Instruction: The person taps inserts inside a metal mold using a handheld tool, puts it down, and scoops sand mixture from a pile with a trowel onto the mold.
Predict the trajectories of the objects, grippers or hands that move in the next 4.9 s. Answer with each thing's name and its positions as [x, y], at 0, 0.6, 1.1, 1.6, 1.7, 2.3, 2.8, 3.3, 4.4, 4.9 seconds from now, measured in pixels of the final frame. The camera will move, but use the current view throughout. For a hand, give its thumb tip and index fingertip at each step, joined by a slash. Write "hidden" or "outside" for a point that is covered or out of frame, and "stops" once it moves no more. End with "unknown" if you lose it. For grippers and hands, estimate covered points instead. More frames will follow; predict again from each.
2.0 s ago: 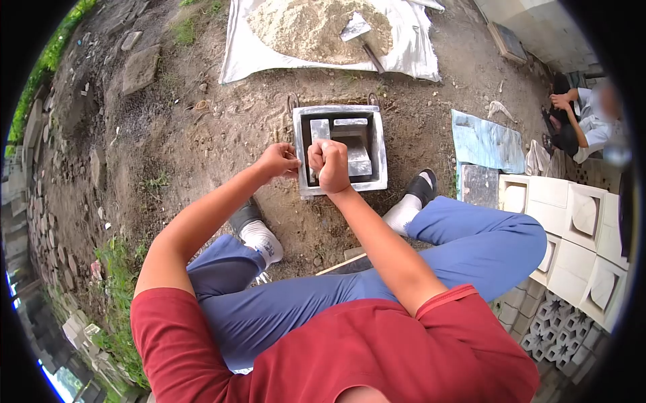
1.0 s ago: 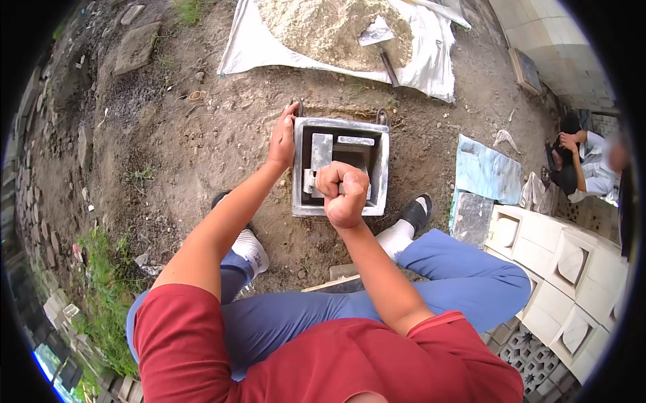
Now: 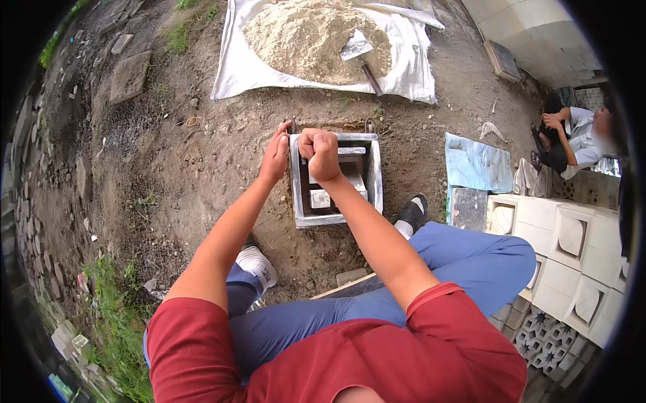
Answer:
left hand: [284, 136]/[290, 124] [288, 140]/[292, 131] [287, 139]/[291, 139] stops
right hand: [313, 132]/[314, 151] [300, 114]/[300, 140] [292, 121]/[300, 145] [305, 123]/[311, 148] [311, 130]/[316, 153] [307, 151]/[312, 169] [300, 156]/[307, 174] [308, 169]/[313, 187] [313, 182]/[315, 200] [316, 179]/[314, 198]

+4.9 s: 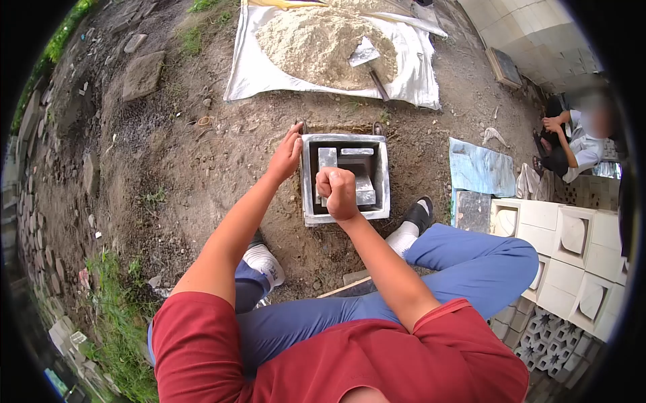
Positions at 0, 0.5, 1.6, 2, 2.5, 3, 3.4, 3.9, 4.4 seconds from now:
right hand: [329, 172]/[327, 192] [331, 178]/[328, 198] [341, 170]/[341, 193] [330, 179]/[329, 199] [338, 179]/[338, 200] [330, 184]/[329, 203] [325, 191]/[327, 207] [330, 183]/[330, 203] [334, 178]/[332, 198]

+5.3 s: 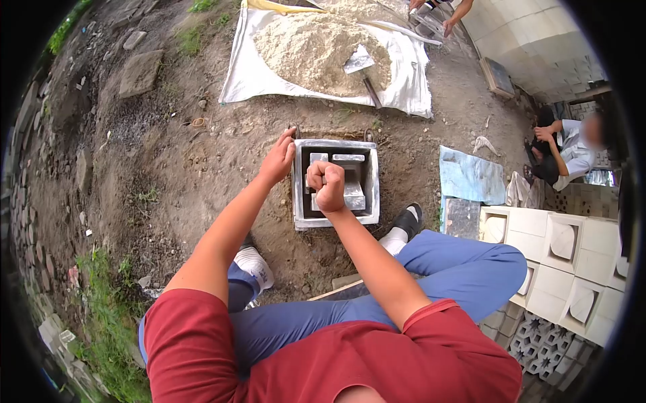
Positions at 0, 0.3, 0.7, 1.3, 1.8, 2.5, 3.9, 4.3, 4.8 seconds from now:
metal tamping tool with a flat head: [310, 185] [312, 166] [311, 155] hidden hidden hidden hidden hidden hidden
right hand: [327, 165]/[323, 184] [340, 140]/[332, 164] [334, 128]/[326, 152] [314, 132]/[313, 152] [321, 125]/[320, 148] [318, 142]/[319, 163] [315, 159]/[317, 176] [316, 165]/[313, 181] [310, 168]/[314, 185]

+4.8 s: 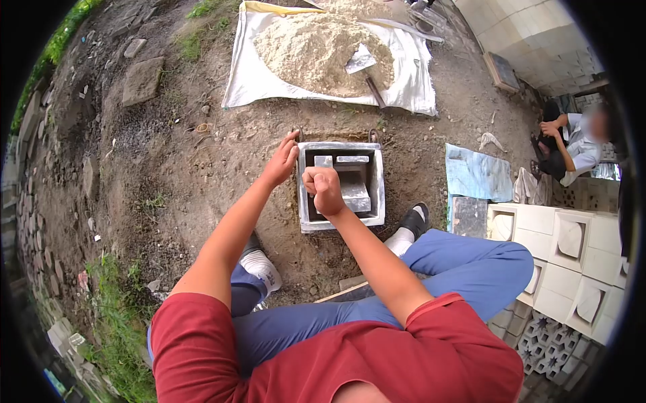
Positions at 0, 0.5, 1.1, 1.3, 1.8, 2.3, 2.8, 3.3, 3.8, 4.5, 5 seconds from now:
metal tamping tool with a flat head: hidden hidden hidden [312, 205] [313, 215] [316, 202] [319, 190] [322, 177] [318, 182] [312, 189] [341, 205]
right hand: [313, 173]/[317, 189] [305, 175]/[309, 191] [317, 180]/[316, 198] [318, 179]/[323, 199] [315, 188]/[318, 208] [311, 206]/[316, 221] [319, 206]/[320, 221] [347, 145]/[341, 170] [312, 156]/[313, 174] [322, 158]/[321, 183] [404, 183]/[372, 202]

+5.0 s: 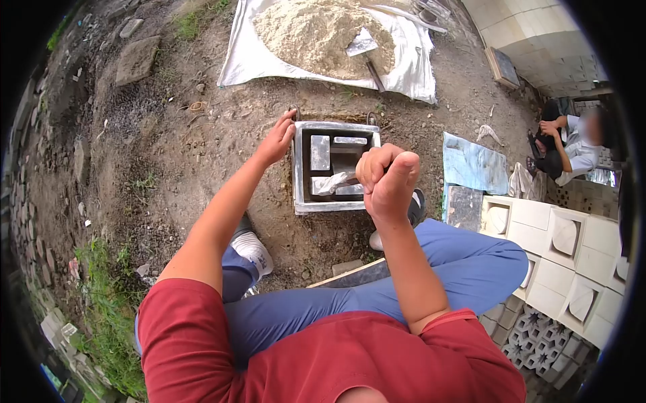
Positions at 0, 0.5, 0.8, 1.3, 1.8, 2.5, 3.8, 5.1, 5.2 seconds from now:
metal tamping tool with a flat head: [343, 180] [339, 196] [343, 211] [339, 203] [344, 202] [332, 207] [328, 199] [328, 201] [337, 205]
right hand: [411, 158]/[374, 180] [366, 188]/[358, 198] [325, 209]/[330, 212] [318, 196]/[330, 207] [327, 192]/[335, 207] [314, 196]/[319, 207] [310, 189]/[318, 201] [313, 189]/[324, 202] [317, 189]/[328, 205]

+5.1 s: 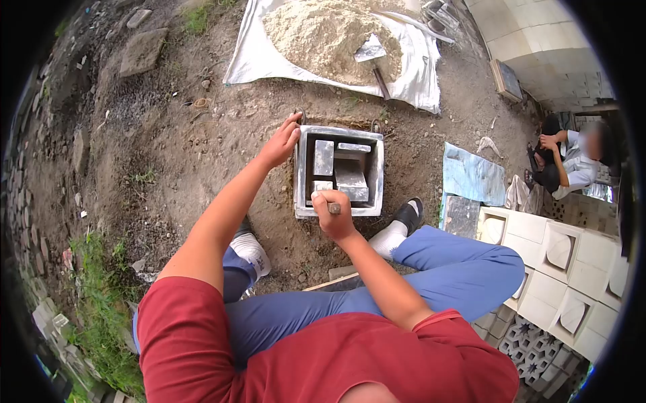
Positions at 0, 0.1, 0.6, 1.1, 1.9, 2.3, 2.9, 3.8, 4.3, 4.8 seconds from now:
metal tamping tool with a flat head: [332, 208] [341, 212] [345, 211] [360, 219] [340, 211] [338, 205] [336, 205] [331, 211] [337, 208] [352, 203]
right hand: [317, 196]/[328, 209] [322, 196]/[331, 212] [330, 200]/[336, 213] [343, 205]/[350, 219] [324, 202]/[326, 211] [321, 196]/[328, 206] [320, 193]/[327, 205] [314, 195]/[320, 206] [317, 197]/[322, 207] [337, 185]/[340, 210]

